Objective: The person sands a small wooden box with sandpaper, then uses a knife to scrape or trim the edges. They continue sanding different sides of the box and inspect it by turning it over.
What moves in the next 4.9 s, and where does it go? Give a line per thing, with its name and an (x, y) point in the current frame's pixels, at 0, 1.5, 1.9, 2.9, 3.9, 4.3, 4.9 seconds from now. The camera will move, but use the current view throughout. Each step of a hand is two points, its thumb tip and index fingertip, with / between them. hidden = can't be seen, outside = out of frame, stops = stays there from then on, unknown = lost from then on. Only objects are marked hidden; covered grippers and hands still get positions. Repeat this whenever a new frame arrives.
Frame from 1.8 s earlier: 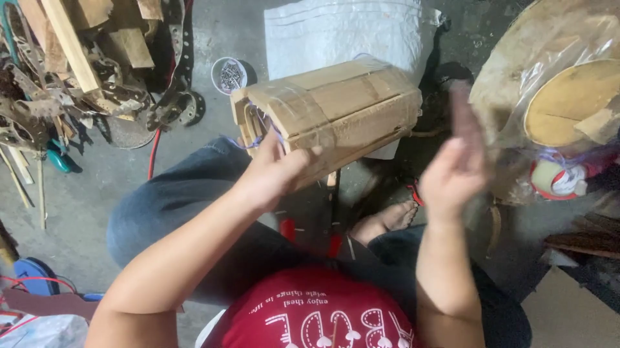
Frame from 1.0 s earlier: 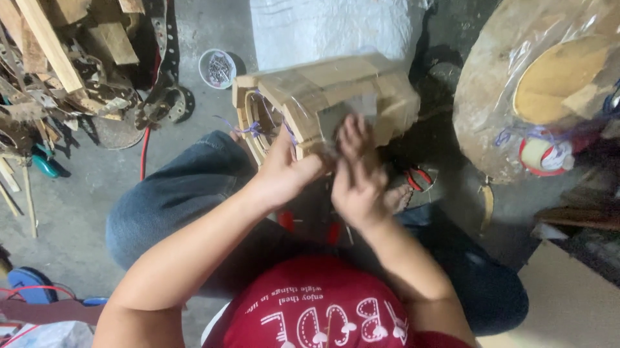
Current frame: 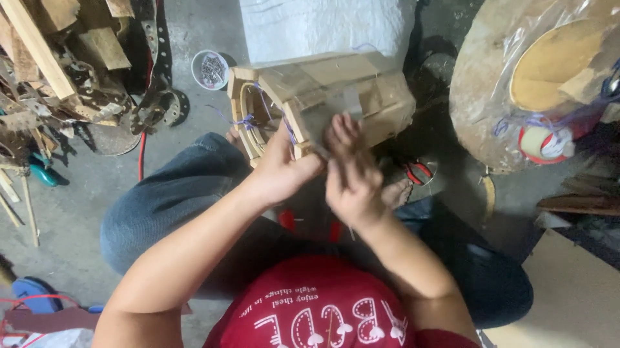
maroon sandpaper sheet: (331, 116) (340, 121) (391, 94) (353, 93) (338, 102) (379, 77) (422, 72)
left hand: (318, 156)/(320, 124) (313, 140)/(315, 109) (313, 142)/(314, 109) (311, 139)/(313, 109) (315, 143)/(317, 111) (304, 141)/(310, 107) (307, 137)/(311, 99)
right hand: (331, 156)/(326, 132) (328, 156)/(333, 134) (383, 129)/(387, 110) (353, 119)/(360, 92) (344, 136)/(341, 111) (368, 103)/(374, 81) (435, 78)/(444, 67)

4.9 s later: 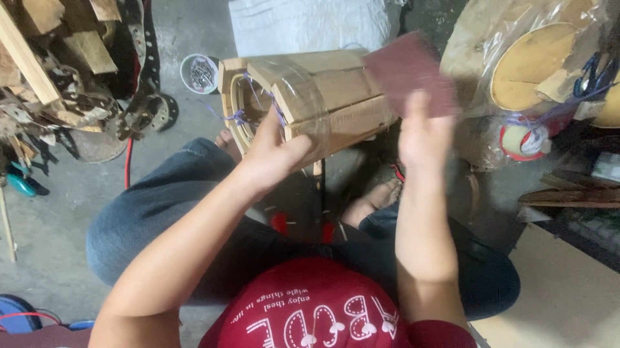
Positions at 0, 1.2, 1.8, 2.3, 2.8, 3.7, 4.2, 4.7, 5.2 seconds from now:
tapered wooden slat box: (310, 104) (301, 105) (296, 93) stops
maroon sandpaper sheet: (411, 75) (344, 78) (321, 95) (364, 83) (365, 70) (365, 79) (370, 81) (347, 96) (331, 111)
left hand: (303, 138)/(306, 101) (299, 129)/(298, 96) (296, 126)/(297, 90) (298, 124)/(297, 92) (294, 123)/(296, 94) (301, 122)/(298, 89) (300, 117)/(299, 89) (304, 114)/(299, 91) (300, 110)/(295, 86)
right hand: (424, 81)/(431, 71) (345, 90)/(337, 67) (319, 130)/(310, 104) (353, 107)/(352, 84) (368, 89)/(373, 67) (358, 108)/(358, 87) (371, 95)/(378, 77) (347, 125)/(347, 101) (322, 142)/(325, 116)

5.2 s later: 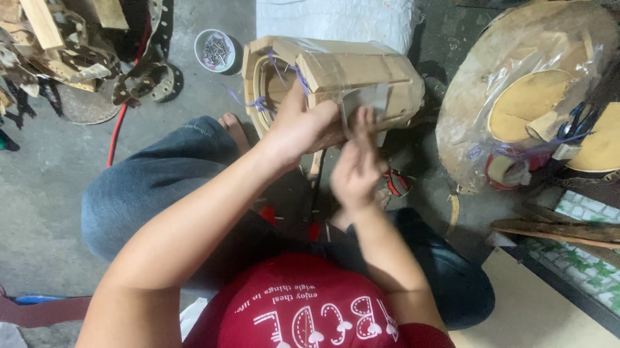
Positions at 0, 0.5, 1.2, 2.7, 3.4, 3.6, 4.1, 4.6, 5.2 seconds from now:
tapered wooden slat box: (331, 89) (334, 87) (332, 83) (337, 83) (338, 80) (338, 80) (337, 80) (338, 82) (323, 68)
maroon sandpaper sheet: (364, 110) (411, 81) (391, 81) (368, 116) (444, 150) (450, 147) (436, 49) (378, 65) (485, 113)
left hand: (335, 104)/(329, 80) (370, 130)/(342, 109) (348, 116)/(327, 104) (339, 115)/(327, 108) (318, 95)/(323, 91) (318, 94)/(322, 89) (329, 93)/(309, 123) (321, 92)/(302, 134) (333, 85)/(313, 100)
right hand: (350, 139)/(357, 114) (408, 93)/(409, 80) (379, 112)/(385, 87) (351, 146)/(353, 125) (462, 153)/(462, 145) (468, 155)/(470, 147) (418, 82)/(425, 52) (371, 89)/(369, 63) (499, 120)/(498, 96)

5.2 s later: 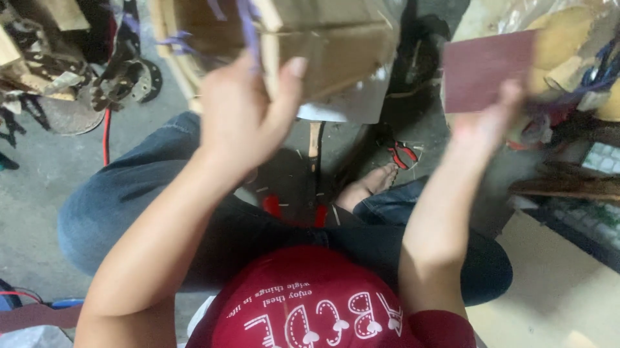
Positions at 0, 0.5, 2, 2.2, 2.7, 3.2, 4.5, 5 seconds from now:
tapered wooden slat box: (281, 43) (278, 40) (302, 34) (300, 33) (287, 44) (306, 49) (307, 34) (330, 40)
maroon sandpaper sheet: (489, 72) (445, 51) (516, 49) stops
large curved dark knife: hidden hidden (405, 79) (401, 77) (432, 96) (436, 87) (432, 71) (425, 83)
left hand: (294, 64)/(277, 84) (272, 75)/(269, 81) (281, 64)/(278, 94) (299, 64)/(290, 82) (329, 47)/(304, 44) (332, 32)/(307, 56) (371, 41)/(337, 51) (403, 40)/(366, 31)
right hand: (507, 78)/(507, 48) (449, 62)/(449, 53) (361, 116)/(375, 110) (380, 106)/(380, 103) (401, 122)/(409, 125) (393, 108)/(391, 109) (396, 106)/(384, 114) (389, 132)/(398, 115)

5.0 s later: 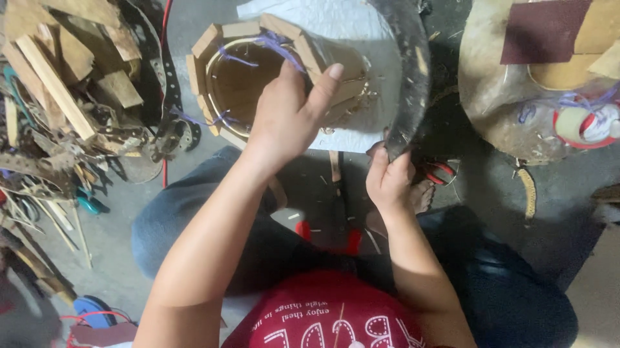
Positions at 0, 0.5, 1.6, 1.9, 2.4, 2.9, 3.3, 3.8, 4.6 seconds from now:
tapered wooden slat box: (281, 82) (288, 82) (302, 77) (308, 85) (343, 104) (338, 94) (324, 89) (336, 91) (333, 89)
large curved dark knife: (411, 97) (353, 84) (359, 63) (369, 67) (368, 77) (363, 77) (359, 75) (364, 76) (353, 77)
left hand: (339, 70)/(324, 64) (346, 66)/(320, 83) (372, 58)/(342, 76) (363, 83)/(359, 70) (390, 61)/(368, 99) (382, 55)/(376, 89) (373, 52)/(349, 78) (387, 56)/(369, 90) (378, 54)/(366, 88)
right hand: (384, 151)/(391, 132) (354, 136)/(359, 125) (359, 117)/(360, 117) (366, 118)/(363, 120) (363, 130)/(363, 127) (358, 132)/(359, 128) (359, 129)/(356, 124) (361, 126)/(360, 128) (358, 129)/(352, 131)

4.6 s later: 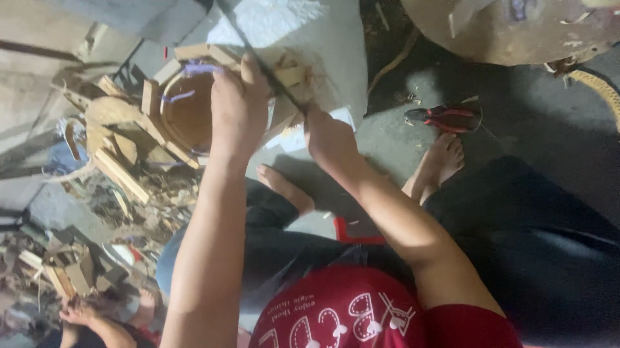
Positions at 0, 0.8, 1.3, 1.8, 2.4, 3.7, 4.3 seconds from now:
tapered wooden slat box: (223, 102) (225, 102) (227, 100) (228, 100) (228, 97) (229, 100) (214, 123)
large curved dark knife: (273, 77) (288, 74) (287, 76) (269, 77) (272, 73) (294, 71) (317, 59)
left hand: (246, 56)/(254, 88) (249, 60)/(258, 91) (251, 61)/(259, 89) (248, 58)/(248, 93) (244, 55)/(249, 87) (248, 63)/(254, 90) (171, 136)/(177, 133)
right hand: (307, 118)/(309, 121) (317, 118)/(317, 113) (321, 119)/(319, 112) (307, 116)/(306, 110) (306, 120)/(307, 113) (323, 113)/(320, 109) (301, 107)/(309, 100)

